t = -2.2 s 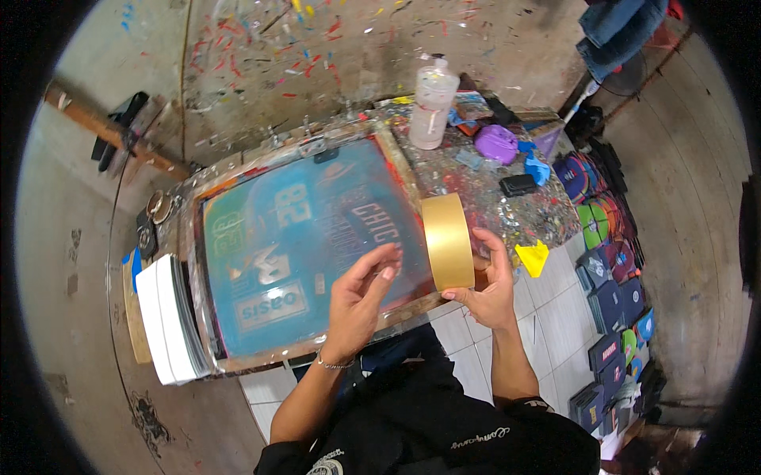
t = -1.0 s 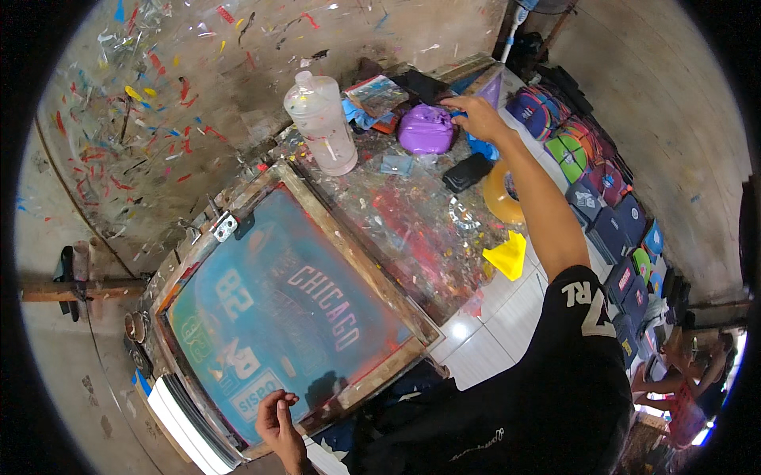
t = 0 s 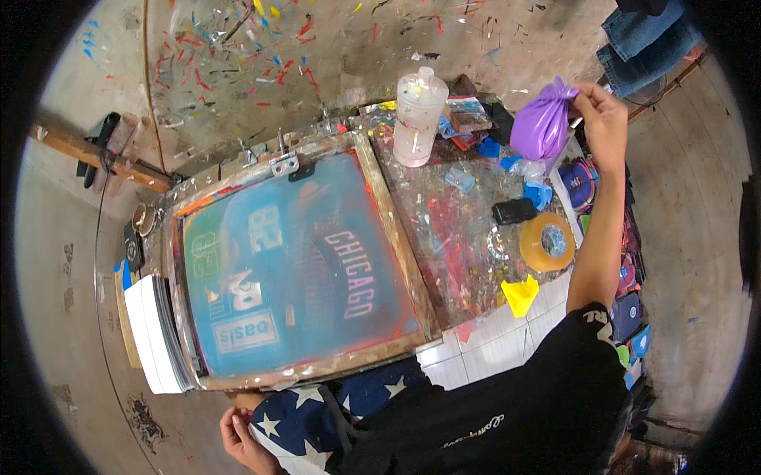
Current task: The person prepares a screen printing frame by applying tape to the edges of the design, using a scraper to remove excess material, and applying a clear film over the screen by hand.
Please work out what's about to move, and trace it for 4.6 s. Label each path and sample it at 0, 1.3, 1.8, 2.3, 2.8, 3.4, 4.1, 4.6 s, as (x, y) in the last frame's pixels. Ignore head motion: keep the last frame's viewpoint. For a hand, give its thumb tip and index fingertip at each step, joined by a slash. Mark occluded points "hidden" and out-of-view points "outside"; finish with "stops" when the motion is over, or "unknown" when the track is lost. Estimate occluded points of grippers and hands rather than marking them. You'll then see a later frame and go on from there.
purple plastic bag of ink: (541, 125) outside (218, 471) (251, 451) outside outside hidden hidden
left hand: (233, 416)/(237, 408) (370, 465)/(374, 462) (378, 453)/(380, 448) outside (285, 468)/(288, 464) (270, 466)/(262, 454) (235, 404)/(231, 400) (267, 370)/(255, 357)
right hand: (574, 95)/(564, 90) outside outside (233, 453)/(233, 453) outside outside (218, 428)/(204, 426) (440, 154)/(442, 140)

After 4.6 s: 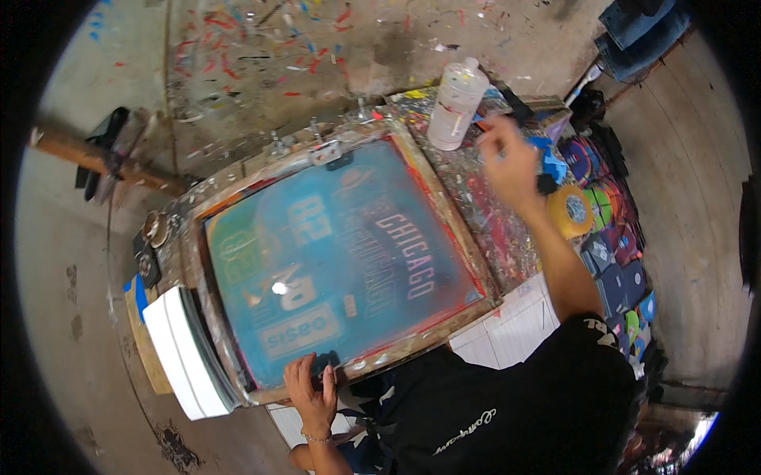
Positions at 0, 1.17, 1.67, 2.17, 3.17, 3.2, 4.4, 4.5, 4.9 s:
left hand: (326, 370)/(313, 358) (320, 359)/(312, 352) (318, 360)/(309, 353) (321, 359)/(312, 351) (321, 357)/(312, 351) (322, 357)/(313, 350) (330, 345)/(326, 351) (326, 346)/(323, 353) (312, 355)/(310, 357)
right hand: (492, 138)/(493, 125) (515, 120)/(516, 118) (510, 125)/(509, 120) (521, 132)/(519, 126) (517, 143)/(519, 142) (518, 145)/(519, 144) (487, 287)/(488, 277) (487, 284)/(487, 274) (511, 119)/(507, 97)

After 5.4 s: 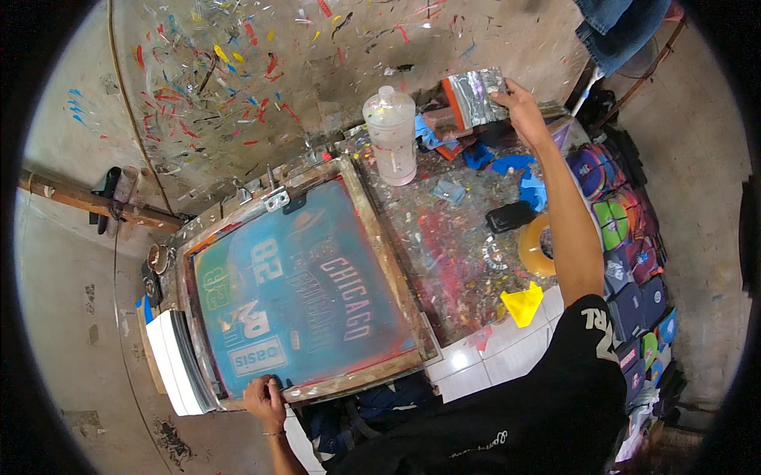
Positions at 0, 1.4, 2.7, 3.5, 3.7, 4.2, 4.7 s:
silver-handled squeegee with orange blade: (474, 99) (480, 112) hidden hidden hidden hidden (479, 115)
small paint-stained squeegee with dark blade: hidden hidden (486, 112) (518, 155) (444, 196) (306, 341) (468, 262)
small light blue cloth scrap: hidden hidden (458, 121) (498, 166) (440, 198) (322, 331) (272, 364)
left hand: (272, 380)/(271, 381) (273, 382)/(272, 384) (273, 380)/(274, 380) (276, 377)/(275, 375) (285, 377)/(267, 360) (321, 344)/(316, 342) (274, 369)/(279, 363)
right hand: (491, 94)/(484, 82) (496, 120)/(505, 117) (505, 109)/(511, 98) (519, 138)/(526, 119) (468, 172)/(479, 153) (342, 298)/(358, 262) (486, 239)/(497, 240)

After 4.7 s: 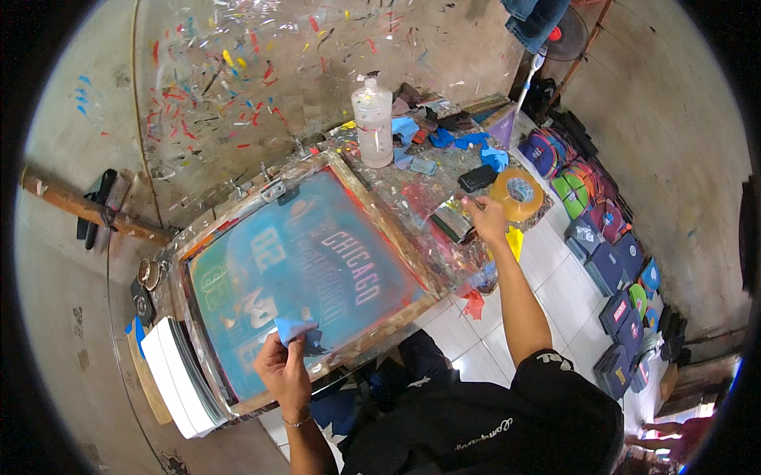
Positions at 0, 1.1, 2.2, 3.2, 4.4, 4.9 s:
small paint-stained squeegee with dark blade: (454, 218) (462, 216) (462, 216) (462, 216) (452, 212) (323, 220)
small light blue cloth scrap: (295, 330) (283, 341) (278, 350) hidden hidden hidden
light blue cloth strip: (404, 129) (404, 129) (432, 100) (492, 273) hidden hidden
left hand: (297, 334)/(301, 327) (284, 343)/(285, 339) (281, 350)/(282, 347) (452, 351)/(454, 336) (342, 373)/(328, 360) (342, 371)/(328, 359)
right hand: (464, 202)/(473, 204) (462, 145)/(471, 135) (458, 112)/(459, 107) (499, 281)/(499, 275) (459, 211)/(456, 189) (329, 217)/(317, 202)

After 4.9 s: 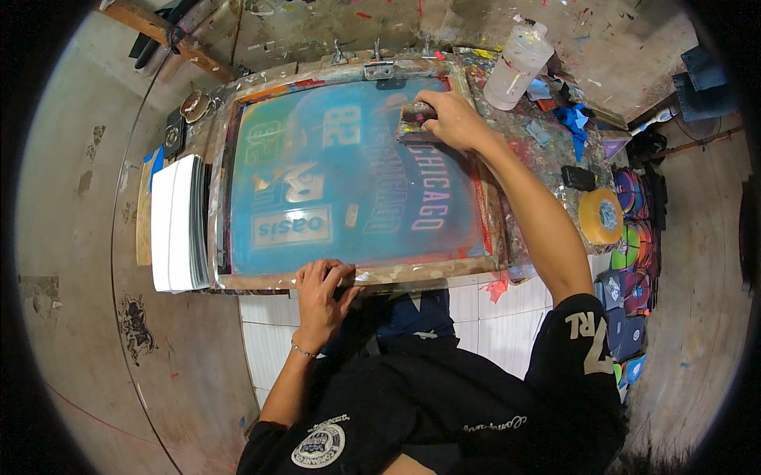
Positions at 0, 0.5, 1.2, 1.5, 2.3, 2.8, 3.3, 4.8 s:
small paint-stained squeegee with dark blade: (419, 123) (417, 125) (418, 125) (419, 135) (426, 164) (426, 193) (495, 165) (572, 147)
left hand: (358, 289)/(351, 269) (358, 290)/(350, 270) (358, 288)/(351, 268) (357, 286)/(350, 267) (357, 286)/(349, 266) (358, 286)/(348, 265) (348, 288)/(342, 271) (329, 295)/(330, 279)
right hand: (426, 124)/(421, 104) (423, 126)/(416, 105) (424, 127)/(419, 103) (426, 138)/(419, 116) (435, 168)/(429, 145) (438, 197)/(430, 172) (508, 175)/(515, 149) (577, 100)/(580, 102)

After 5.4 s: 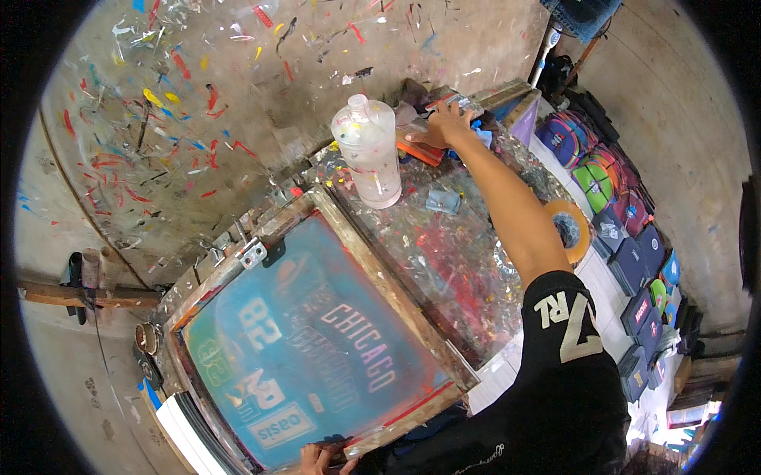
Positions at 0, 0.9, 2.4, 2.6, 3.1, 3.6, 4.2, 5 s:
wide brown squeegee with orange blade: (421, 144) (469, 153) (334, 302) (405, 248) (606, 288) (482, 262) (310, 283) (313, 282)
brown rag: (411, 95) (423, 105) (282, 422) (288, 454) (551, 350) hidden hidden hidden
left hand: (342, 453)/(334, 440) (350, 449)/(340, 440) (258, 418)/(247, 402) (272, 451)/(277, 441) (545, 343)/(542, 341) (454, 445)/(456, 426) (349, 459)/(324, 452) (354, 452)/(333, 444)
right hand: (411, 144)/(432, 123) (458, 141)/(461, 120) (350, 299)/(312, 264) (426, 235)/(394, 196) (623, 281)/(623, 234) (500, 261)/(485, 217) (319, 277)/(300, 260) (324, 272)/(302, 259)

